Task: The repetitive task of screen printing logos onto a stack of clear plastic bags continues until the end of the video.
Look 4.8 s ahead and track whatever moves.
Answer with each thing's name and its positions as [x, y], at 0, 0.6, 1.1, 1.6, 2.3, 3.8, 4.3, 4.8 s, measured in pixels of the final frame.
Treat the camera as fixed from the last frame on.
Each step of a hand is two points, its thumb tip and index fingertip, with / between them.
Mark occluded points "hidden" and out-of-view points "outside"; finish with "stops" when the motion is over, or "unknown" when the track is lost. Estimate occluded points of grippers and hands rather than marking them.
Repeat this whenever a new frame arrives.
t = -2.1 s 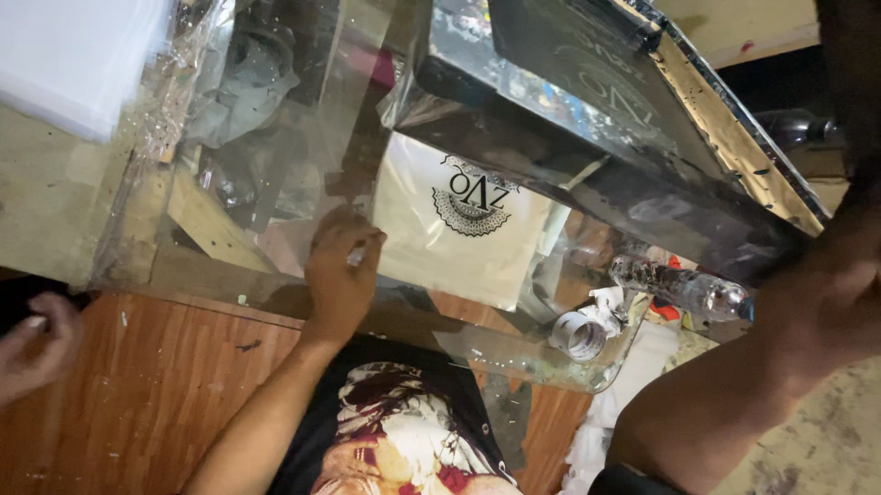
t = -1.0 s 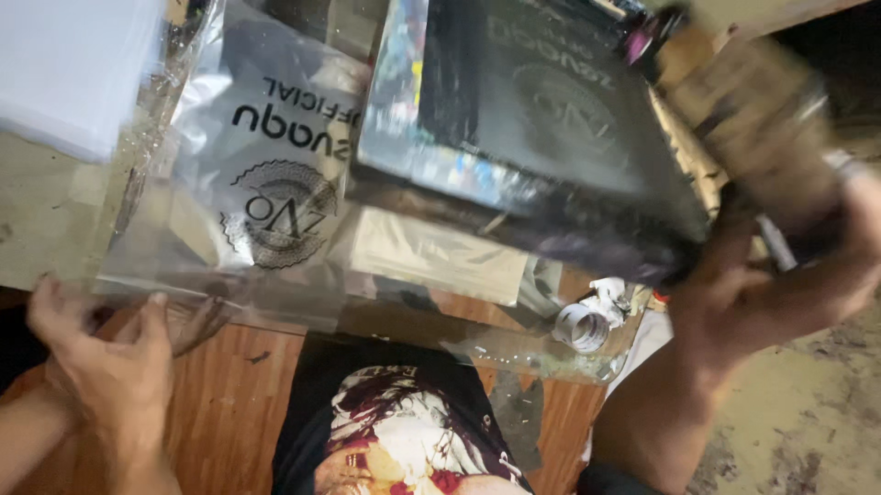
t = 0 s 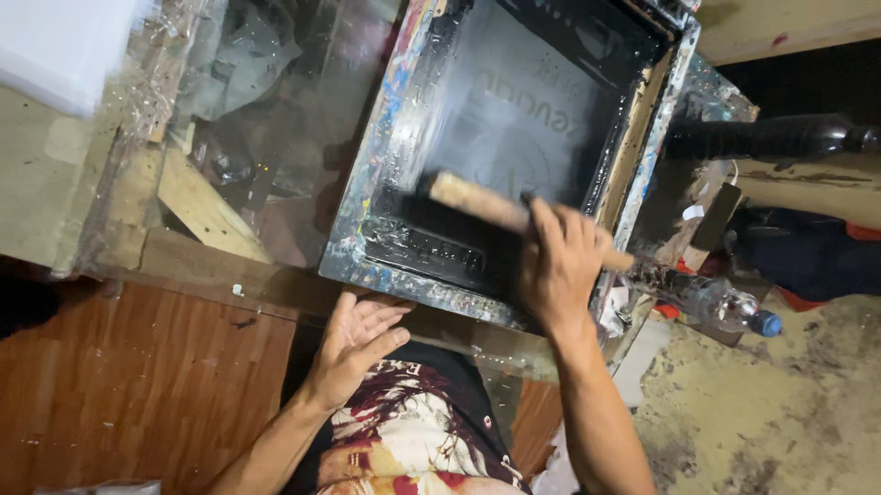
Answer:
paint-stained screen printing frame: [516, 138] [503, 132] [511, 136] [512, 131] [495, 131] hidden hidden [620, 134]
wooden squeegee: [523, 223] [591, 21] [510, 226] [495, 231] [595, 25] hidden hidden outside
clear plastic bag: hidden hidden hidden hidden hidden [470, 204] [469, 199] [268, 153]
left hand: [402, 336]/[371, 319] [401, 328]/[366, 315] [395, 315]/[371, 283] [387, 299]/[371, 281] [385, 296]/[384, 301] [378, 236]/[376, 233] [402, 246]/[412, 223] [144, 247]/[119, 209]
right hand: [534, 238]/[534, 200] [582, 62]/outside [516, 242]/[513, 207] [487, 253]/[493, 214] [551, 54]/outside unknown

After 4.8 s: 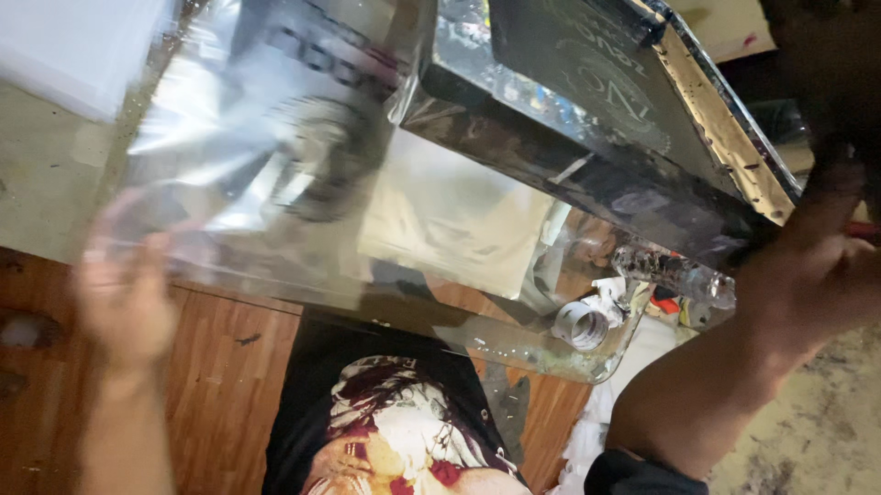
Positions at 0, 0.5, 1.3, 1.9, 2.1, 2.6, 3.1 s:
paint-stained screen printing frame: [599, 110] [546, 114] [511, 124] [493, 126] stops
wooden squeegee: [833, 76] [631, 223] [518, 193] [571, 14] [545, 73] [493, 230] [521, 141]
clear plastic bag: [275, 151] [146, 142] stops
left hand: [164, 233]/[141, 198] [103, 270]/outside [400, 319]/[372, 305] [394, 311]/[365, 305] [394, 308]/[366, 302] [383, 280]/[373, 271] [391, 279]/[389, 285]
right hand: [858, 152]/[849, 149] [669, 256]/[703, 255] [523, 202]/[523, 171] [566, 41]/outside [550, 104]/[546, 53] [484, 252]/[488, 209] [511, 173]/[521, 119]

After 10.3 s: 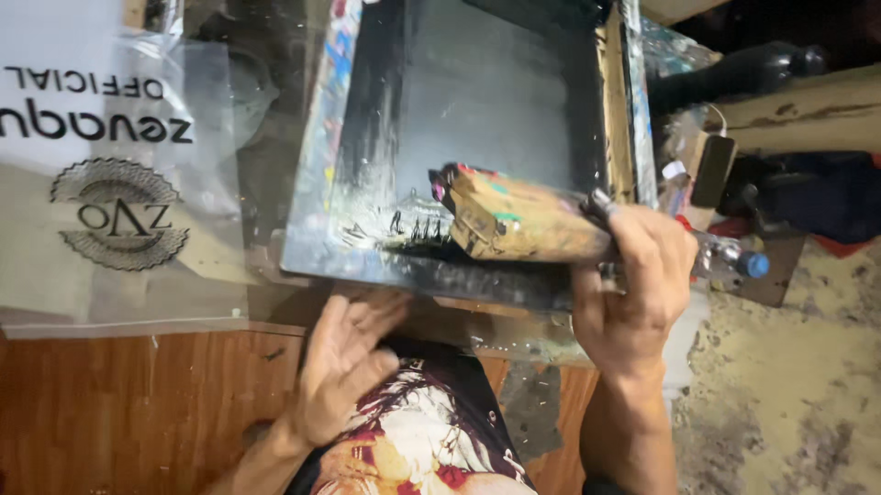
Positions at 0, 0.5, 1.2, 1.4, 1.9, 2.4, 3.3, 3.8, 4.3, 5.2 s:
paint-stained screen printing frame: [482, 117] [468, 129] [453, 131] [461, 121] [458, 119] [458, 131] [465, 92] [564, 50] [560, 46] [529, 85]
wooden squeegee: [544, 223] [479, 258] [491, 31] [474, 179] [463, 223] [488, 34] [668, 146] outside outside [822, 53]
clear plastic bag: hidden hidden hidden hidden hidden hidden [395, 259] [431, 189] [436, 188] [153, 186]
left hand: [394, 359]/[366, 329] [380, 334]/[364, 296] [376, 316]/[369, 295] [375, 301]/[371, 299] [373, 295]/[376, 298] [368, 299]/[379, 304] [383, 296]/[360, 225] [352, 243]/[341, 236] [377, 252]/[355, 228] outside/[35, 286]
right hand: [592, 245]/[610, 213] [484, 267]/[474, 237] [497, 66]/[488, 2] [490, 206]/[478, 158] [462, 248]/[459, 200] [482, 75]/[493, 4] [672, 240]/[770, 154] [825, 92]/[849, 34] [865, 72]/[823, 126] [805, 87]/[858, 80]

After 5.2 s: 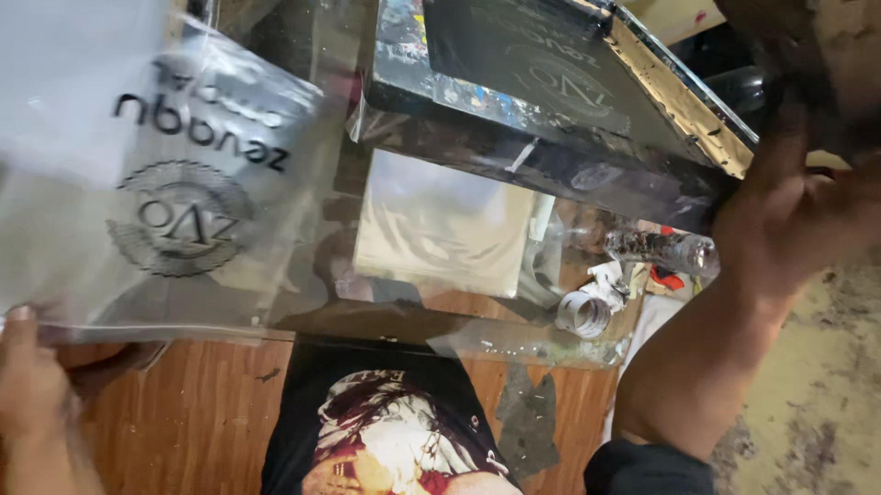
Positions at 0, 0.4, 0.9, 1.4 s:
paint-stained screen printing frame: [557, 96] [503, 111] [473, 141] [465, 138]
wooden squeegee: [812, 69] [620, 180] [540, 99] [515, 11]
clear plastic bag: [179, 193] [152, 198] stops
left hand: [23, 308]/[58, 290] [279, 310]/[247, 264] [396, 313]/[370, 319] [395, 311]/[369, 322]
right hand: [799, 97]/[844, 90] [664, 204]/[703, 190] [546, 125]/[548, 89] [513, 39]/outside

